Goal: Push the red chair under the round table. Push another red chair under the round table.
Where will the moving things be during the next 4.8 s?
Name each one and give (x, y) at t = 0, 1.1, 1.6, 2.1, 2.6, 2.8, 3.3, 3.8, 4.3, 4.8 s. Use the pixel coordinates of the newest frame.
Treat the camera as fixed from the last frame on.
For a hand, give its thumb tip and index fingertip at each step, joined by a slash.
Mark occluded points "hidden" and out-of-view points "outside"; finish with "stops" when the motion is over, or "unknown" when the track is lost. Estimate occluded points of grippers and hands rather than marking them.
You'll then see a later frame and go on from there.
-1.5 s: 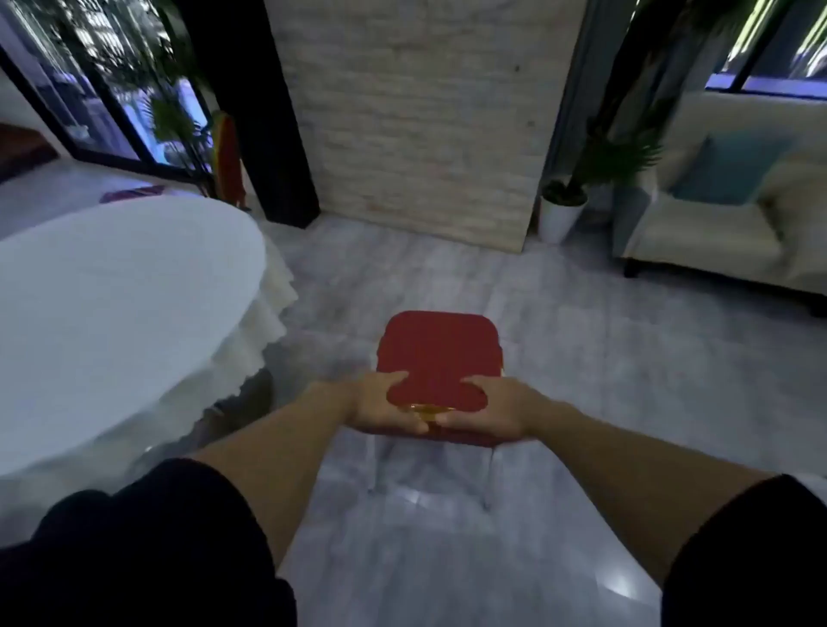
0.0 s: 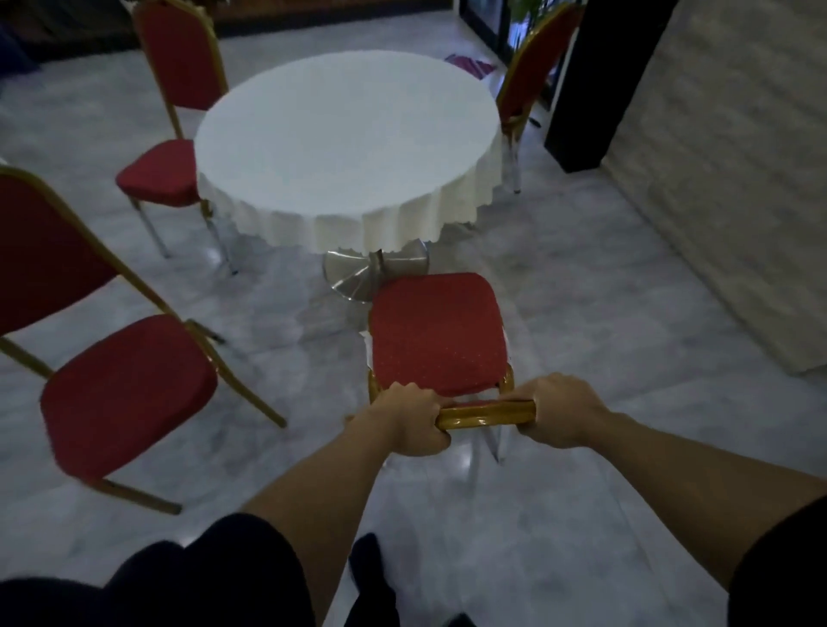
red chair with white legs: (439, 368) (408, 311) (400, 300) (436, 295) stops
left hand: (442, 431)/(450, 423) (403, 292)/(428, 280) (398, 267)/(419, 255) (471, 152)/(447, 164) (591, 65)/(549, 88) (613, 51)/(583, 71) outside/(612, 20) outside outside outside
right hand: (517, 420)/(494, 405) (465, 279)/(448, 275) (455, 251)/(443, 252) (482, 159)/(484, 164) (606, 62)/(597, 90) (631, 45)/(628, 71) outside/(653, 22) outside outside outside

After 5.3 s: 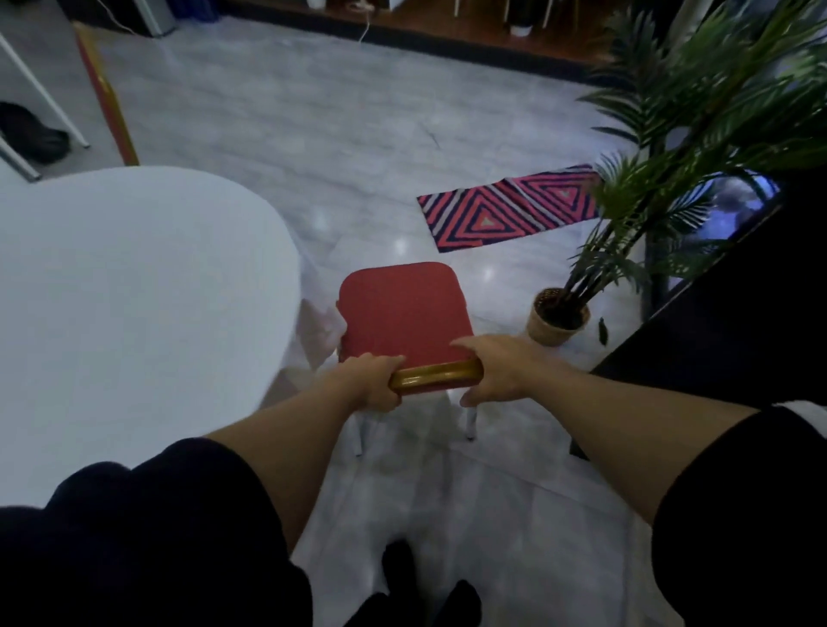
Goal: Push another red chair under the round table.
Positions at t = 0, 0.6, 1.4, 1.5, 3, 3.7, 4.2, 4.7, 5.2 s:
red chair with white legs: (411, 343) (408, 338) (409, 337) (410, 334) (396, 283) (418, 333) (403, 348) (357, 365) (360, 369)
left hand: (397, 400)/(401, 366) (391, 389)/(407, 375) (488, 366)/(480, 343) (496, 362)/(485, 342) (513, 222)/(468, 227) (569, 245)/(518, 256) (542, 273)/(493, 273) (456, 295)/(429, 292) (464, 296)/(439, 303)
right hand: (455, 401)/(450, 340) (470, 367)/(442, 369) (515, 314)/(496, 326) (515, 308)/(494, 320) (502, 179)/(489, 189) (530, 205)/(526, 216) (514, 214)/(510, 225) (444, 233)/(444, 241) (458, 238)/(447, 238)

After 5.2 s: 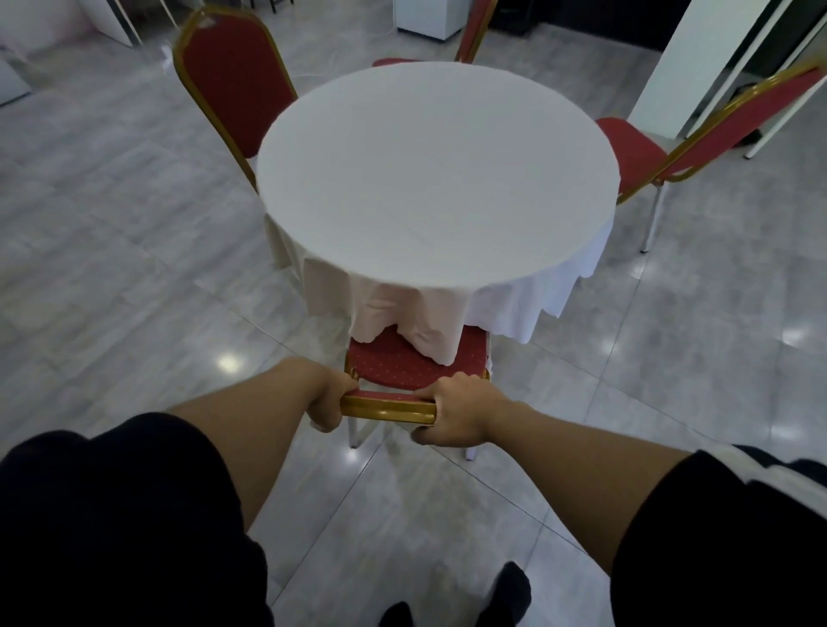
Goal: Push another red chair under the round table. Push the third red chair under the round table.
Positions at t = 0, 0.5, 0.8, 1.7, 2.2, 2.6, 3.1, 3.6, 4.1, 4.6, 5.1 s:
red chair with white legs: (407, 381) (490, 358) stops
red chair with white legs: (678, 153) (678, 153) (678, 153) (678, 153) (678, 153) (678, 153) (674, 130) (674, 132) (683, 137) (706, 154) (716, 152)
left hand: (321, 424)/(347, 407) (536, 307)/(503, 271) (709, 248)/(661, 221) outside/(814, 124) outside outside/(798, 42) (778, 93)/(755, 98) (772, 95)/(758, 99) (810, 96)/(783, 97) outside outside
right hand: (407, 436)/(422, 427) (597, 317)/(596, 308) (745, 241)/(719, 257) outside outside outside (809, 82)/(780, 70) (798, 81)/(787, 88) (820, 77)/(810, 85) outside outside

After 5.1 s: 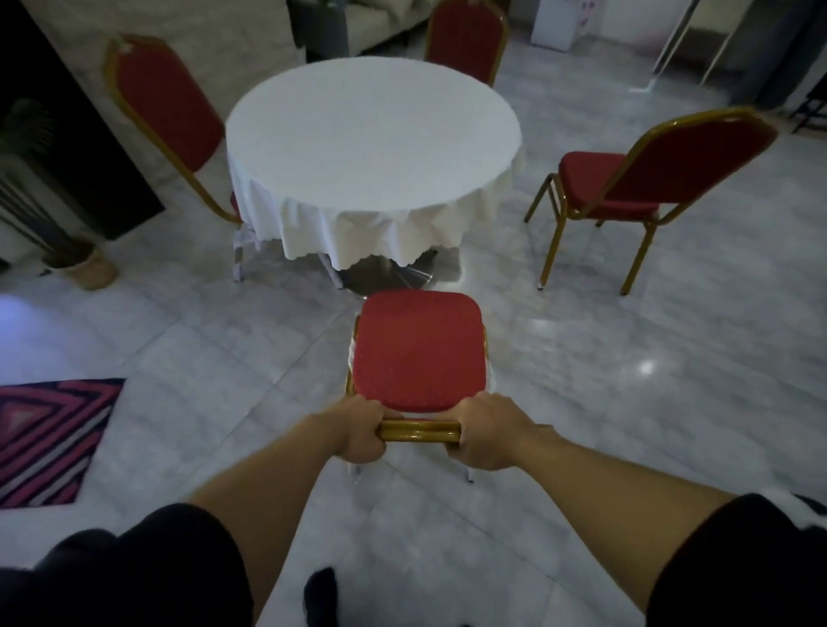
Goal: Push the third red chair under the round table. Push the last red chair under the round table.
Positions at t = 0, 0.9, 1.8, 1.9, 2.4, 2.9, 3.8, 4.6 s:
red chair with white legs: (419, 375) (411, 301) (431, 302) stops
red chair with gold legs: (640, 181) (640, 181) (640, 181) (640, 181) (640, 181) (640, 181) (631, 180) (622, 183)
left hand: (376, 440)/(403, 432) (397, 273)/(412, 283) (497, 202)/(470, 218) (512, 190)/(491, 205) (701, 123)/(656, 154) (754, 103)/(726, 103) (701, 132)/(707, 133) (734, 134)/(728, 138)
right hand: (448, 441)/(443, 443) (449, 264)/(444, 265) (500, 167)/(497, 201) (526, 150)/(517, 189) (693, 114)/(674, 152) (770, 96)/(774, 110) (732, 131)/(722, 133) (759, 120)/(739, 128)

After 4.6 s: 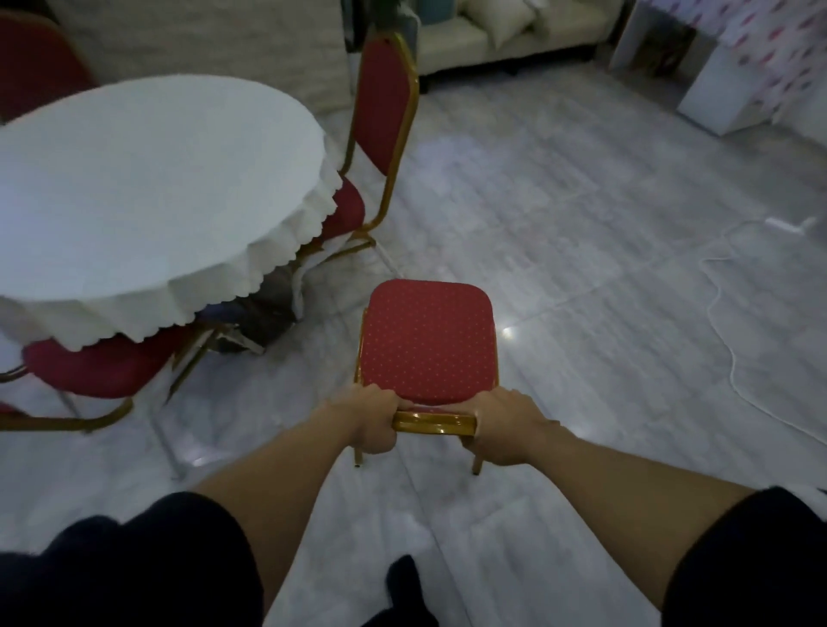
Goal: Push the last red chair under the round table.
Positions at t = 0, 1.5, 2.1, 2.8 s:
red chair with gold legs: (429, 368) (382, 362) (324, 317) (328, 304)
left hand: (385, 430)/(416, 423) (454, 402)/(459, 380) (334, 310)/(346, 303) (368, 279)/(354, 285)
right hand: (461, 430)/(435, 419) (494, 340)/(464, 356) (376, 264)/(373, 273) (378, 243)/(361, 254)

